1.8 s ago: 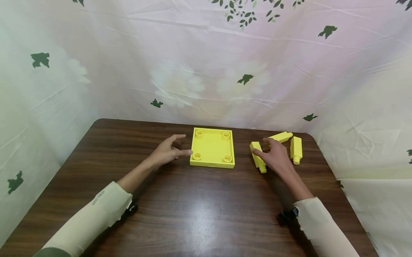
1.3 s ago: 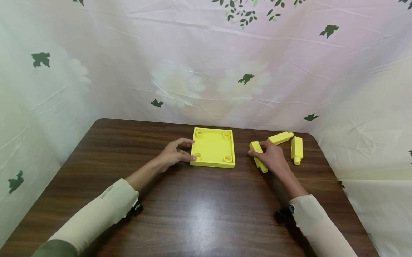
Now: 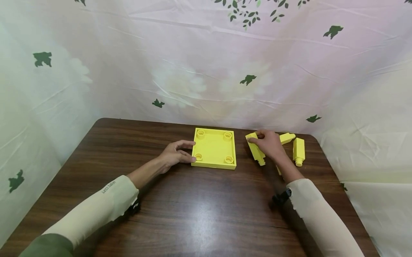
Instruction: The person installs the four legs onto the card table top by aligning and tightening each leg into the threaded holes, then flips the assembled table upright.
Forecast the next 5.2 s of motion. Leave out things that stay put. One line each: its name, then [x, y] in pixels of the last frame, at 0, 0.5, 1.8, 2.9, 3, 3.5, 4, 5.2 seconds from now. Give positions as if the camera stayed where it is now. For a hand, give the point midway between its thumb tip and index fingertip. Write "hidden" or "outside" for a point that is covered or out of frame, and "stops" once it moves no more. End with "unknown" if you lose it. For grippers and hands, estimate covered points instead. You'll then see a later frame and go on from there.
yellow square table leg with threaded tip: [256, 148] [249, 139] [230, 121] [206, 121] [205, 120] [202, 122] stops
right hand: [255, 138] [254, 126] [237, 109] [211, 110] [209, 110] [203, 112] [203, 110] [200, 112]

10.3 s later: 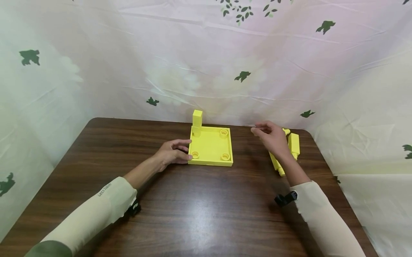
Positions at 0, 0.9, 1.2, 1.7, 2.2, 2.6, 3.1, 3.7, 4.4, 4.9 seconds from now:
yellow square table leg with threaded tip: [276, 163] [276, 163] [276, 160] [274, 158] [271, 155] [271, 150] [268, 141] [256, 134] [242, 128] [236, 121]
right hand: [257, 126] [279, 142] [277, 147] [272, 148] [270, 149] [269, 141] [271, 131] [261, 123] [247, 118] [242, 110]

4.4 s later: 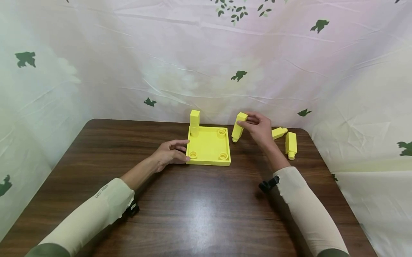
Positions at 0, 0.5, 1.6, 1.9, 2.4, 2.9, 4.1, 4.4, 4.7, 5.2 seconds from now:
yellow square table leg with threaded tip: [239, 127] [233, 120] [224, 123] stops
right hand: [244, 117] [239, 110] [227, 112] [227, 112] [225, 112] [225, 113] stops

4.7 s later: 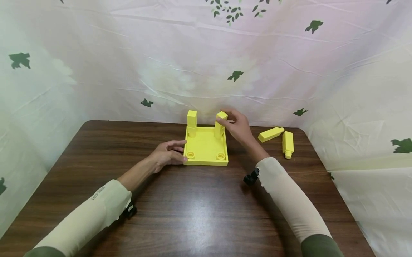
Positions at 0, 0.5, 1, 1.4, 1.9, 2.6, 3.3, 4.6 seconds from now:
right hand: [222, 114] [222, 115] [222, 115] [222, 116] [223, 115] [262, 118] [295, 128] [295, 136]

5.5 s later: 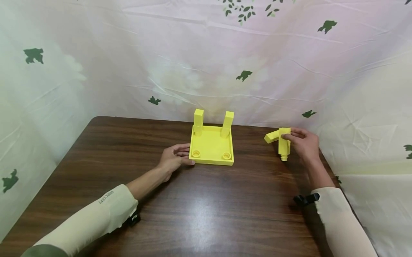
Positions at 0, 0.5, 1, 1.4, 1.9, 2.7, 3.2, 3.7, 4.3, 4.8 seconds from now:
yellow square table leg with threaded tip: [284, 144] [273, 138] [255, 136] [245, 134] [239, 131] [215, 137] [202, 139] [197, 144] stops
right hand: [291, 132] [282, 128] [263, 127] [253, 125] [247, 121] [221, 127] [207, 131] [200, 137] [196, 136] [196, 140]

